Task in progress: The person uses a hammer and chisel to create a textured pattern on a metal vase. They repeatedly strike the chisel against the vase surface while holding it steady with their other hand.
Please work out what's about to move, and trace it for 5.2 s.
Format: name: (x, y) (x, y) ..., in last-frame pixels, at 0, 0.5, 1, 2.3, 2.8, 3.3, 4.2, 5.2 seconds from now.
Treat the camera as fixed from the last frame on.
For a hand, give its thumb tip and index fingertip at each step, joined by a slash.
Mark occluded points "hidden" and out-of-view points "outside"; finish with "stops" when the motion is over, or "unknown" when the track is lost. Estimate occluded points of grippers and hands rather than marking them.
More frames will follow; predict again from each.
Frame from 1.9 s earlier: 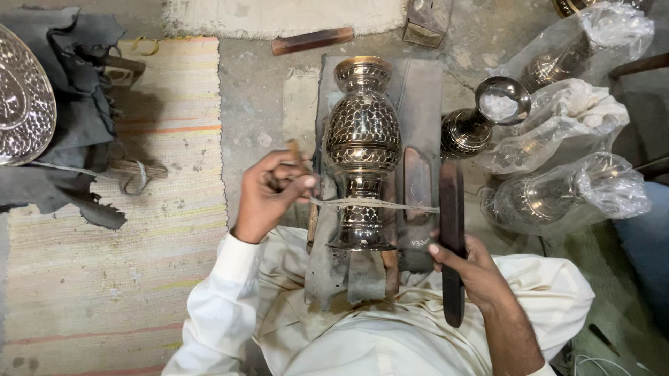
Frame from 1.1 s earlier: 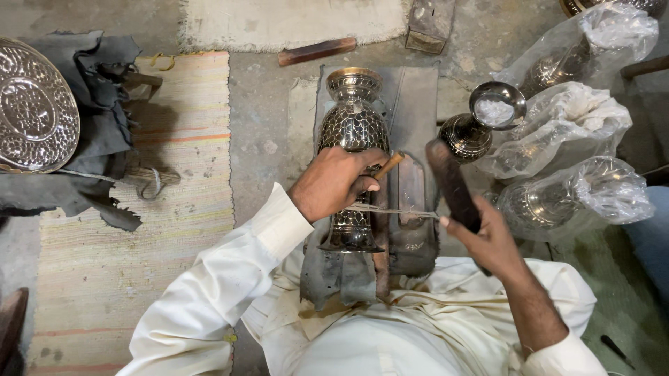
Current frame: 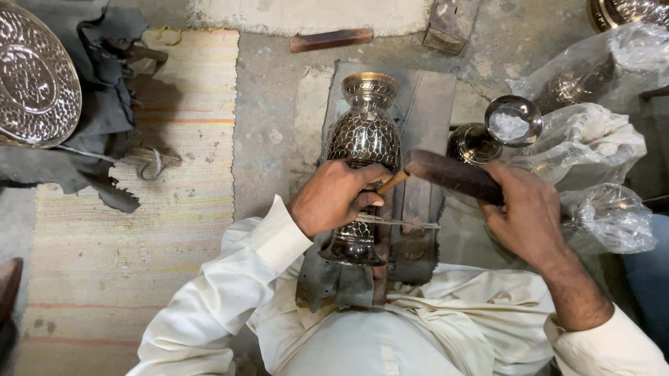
small wooden-handled chisel: (387, 186) (384, 188) (383, 189) (377, 184) (377, 181) (376, 180) (407, 180) (398, 177)
long dark wooden mallet stick: (483, 186) (490, 172) (497, 161) (481, 135) (480, 130) (490, 137) (488, 200) (515, 178)
left hand: (384, 202)/(388, 177) (380, 203)/(386, 178) (377, 203)/(384, 175) (371, 197)/(375, 169) (373, 198)/(373, 171) (374, 198)/(372, 170) (401, 194)/(414, 168) (394, 190)/(404, 165)
right hand: (485, 200)/(485, 167) (485, 189)/(496, 171) (483, 183)/(501, 165) (491, 160)/(493, 127) (488, 155)/(482, 118) (501, 157)/(480, 123) (472, 213)/(489, 193) (499, 192)/(518, 172)

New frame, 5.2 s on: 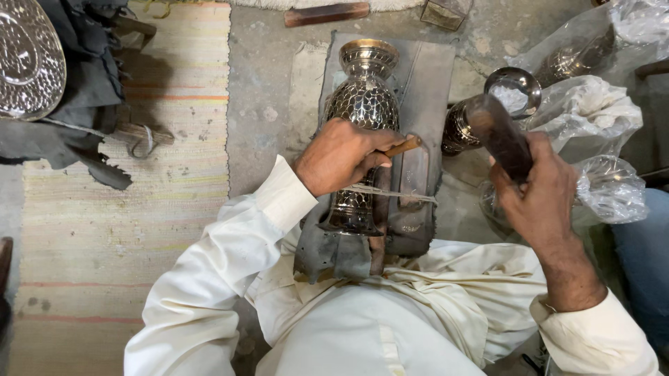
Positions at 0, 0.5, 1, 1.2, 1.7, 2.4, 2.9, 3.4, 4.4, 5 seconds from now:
small wooden-handled chisel: (396, 150) (394, 150) (394, 149) (393, 149) (389, 149) (382, 150) (379, 149) (374, 150) (369, 154) (319, 163)
long dark wooden mallet stick: (512, 151) (503, 159) (509, 151) (507, 150) (507, 139) (516, 139) (504, 125) (494, 116) (496, 115) (498, 161)
left hand: (392, 164)/(402, 138) (389, 163)/(398, 141) (384, 162)/(397, 138) (379, 160)/(395, 139) (378, 160)/(390, 134) (367, 158)/(384, 135) (370, 159)/(378, 136) (366, 160)/(371, 137) (358, 160)/(366, 140) (333, 165)/(326, 156)
right hand: (496, 166)/(515, 146) (503, 177)/(508, 143) (507, 166)/(518, 134) (506, 166)/(514, 138) (509, 156)/(511, 126) (511, 150)/(508, 123) (499, 141)/(497, 106) (498, 133)/(488, 92) (516, 131)/(499, 97) (502, 182)/(498, 154)

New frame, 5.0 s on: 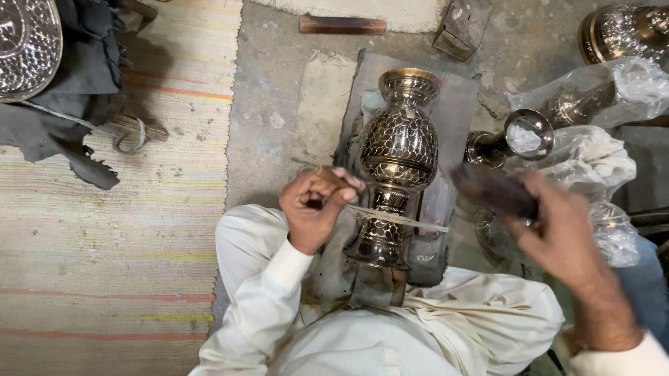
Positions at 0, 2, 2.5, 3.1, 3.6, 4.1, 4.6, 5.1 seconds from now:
small wooden-handled chisel: (337, 182) (304, 204) (297, 175) (409, 154) (418, 164) (417, 168) (417, 166) (414, 163)
long dark wooden mallet stick: (507, 196) (503, 289) (445, 264) (450, 273) (495, 224) (527, 196) (524, 195) (534, 192)
left hand: (350, 186)/(345, 176) (319, 211)/(308, 200) (308, 186)/(303, 161) (404, 171)/(418, 147) (406, 175)/(421, 151) (407, 177)/(413, 158) (400, 172)/(414, 155) (390, 162)/(414, 150)
right hand: (509, 216)/(508, 190) outside (439, 271)/(456, 248) (449, 290)/(443, 273) (480, 243)/(498, 228) (517, 218)/(532, 186) (531, 219)/(543, 188) (530, 210)/(542, 180)

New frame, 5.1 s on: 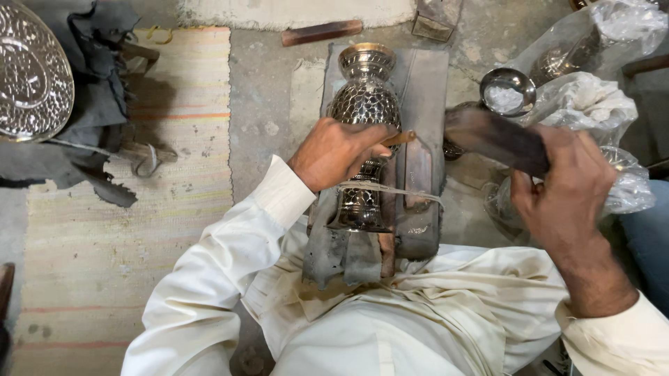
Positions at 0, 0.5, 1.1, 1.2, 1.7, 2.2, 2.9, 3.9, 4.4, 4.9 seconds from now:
small wooden-handled chisel: (394, 141) (387, 141) (385, 138) (381, 140) (380, 140) (365, 139) hidden hidden hidden hidden
long dark wooden mallet stick: (523, 149) (519, 155) (517, 137) (520, 141) (517, 129) (512, 133) (509, 118) (500, 106) (493, 105) (484, 100)
left hand: (372, 144)/(391, 128) (366, 147)/(387, 130) (361, 147)/(382, 127) (361, 147)/(381, 129) (365, 149)/(375, 130) (354, 149)/(368, 131) (348, 144)/(363, 126) (346, 145)/(355, 133) (339, 146)/(351, 140) (340, 149)/(351, 140)
right hand: (518, 166)/(518, 131) (517, 161)/(517, 131) (519, 153)/(517, 121) (516, 150)/(517, 118) (513, 144)/(510, 111) (509, 142)/(504, 109) (500, 121)/(491, 91) (495, 116)/(476, 87) (490, 109)/(469, 82) (484, 106)/(460, 77)

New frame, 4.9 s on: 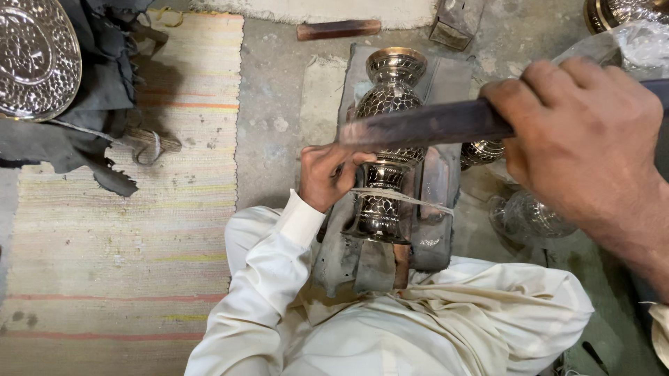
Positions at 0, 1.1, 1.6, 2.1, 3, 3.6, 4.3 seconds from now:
small wooden-handled chisel: hidden hidden hidden (343, 193) (333, 189) (318, 182) (362, 161)
long dark wooden mallet stick: (510, 116) (497, 106) (481, 105) (453, 224) (437, 222) (457, 232) (443, 225)
left hand: (355, 152)/(368, 144) (352, 154)/(356, 147) (352, 156)/(355, 153) (350, 197)/(346, 184) (338, 201)/(338, 188) (325, 193)/(325, 184) (367, 177)/(366, 153)
right hand: (514, 124)/(494, 93) (480, 111)/(462, 83) (463, 105)/(455, 82) (422, 256)/(432, 211) (395, 254)/(416, 203) (421, 238)/(439, 225) (417, 249)/(425, 232)

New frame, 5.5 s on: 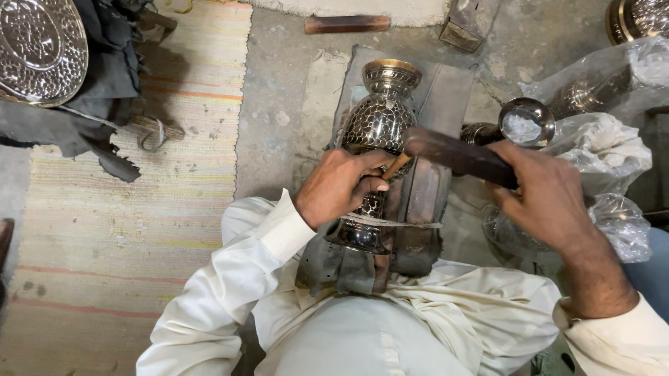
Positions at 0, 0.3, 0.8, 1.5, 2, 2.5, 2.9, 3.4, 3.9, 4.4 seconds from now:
small wooden-handled chisel: (392, 170) (394, 170) (392, 173) (388, 172) (384, 171) (382, 168) (376, 170) (403, 165) (395, 163) (395, 164)
long dark wooden mallet stick: (491, 167) (506, 150) (502, 166) (507, 155) (508, 141) (510, 130) (497, 140) (503, 171) (520, 167) (524, 162)
left hand: (387, 186)/(393, 161) (388, 186)/(396, 161) (386, 188)/(394, 161) (383, 186)/(388, 160) (381, 185)/(385, 159) (379, 185)/(383, 156) (373, 184)/(375, 158) (397, 178)/(406, 152) (385, 173)/(397, 149) (385, 175)/(397, 148)
right hand: (492, 184)/(493, 151) (498, 180)/(495, 144) (499, 175)/(503, 149) (502, 167)/(500, 138) (506, 160)/(498, 124) (497, 146)/(490, 113) (495, 158)/(486, 125) (488, 191)/(497, 161) (518, 180)/(518, 149) (519, 172)/(518, 137)

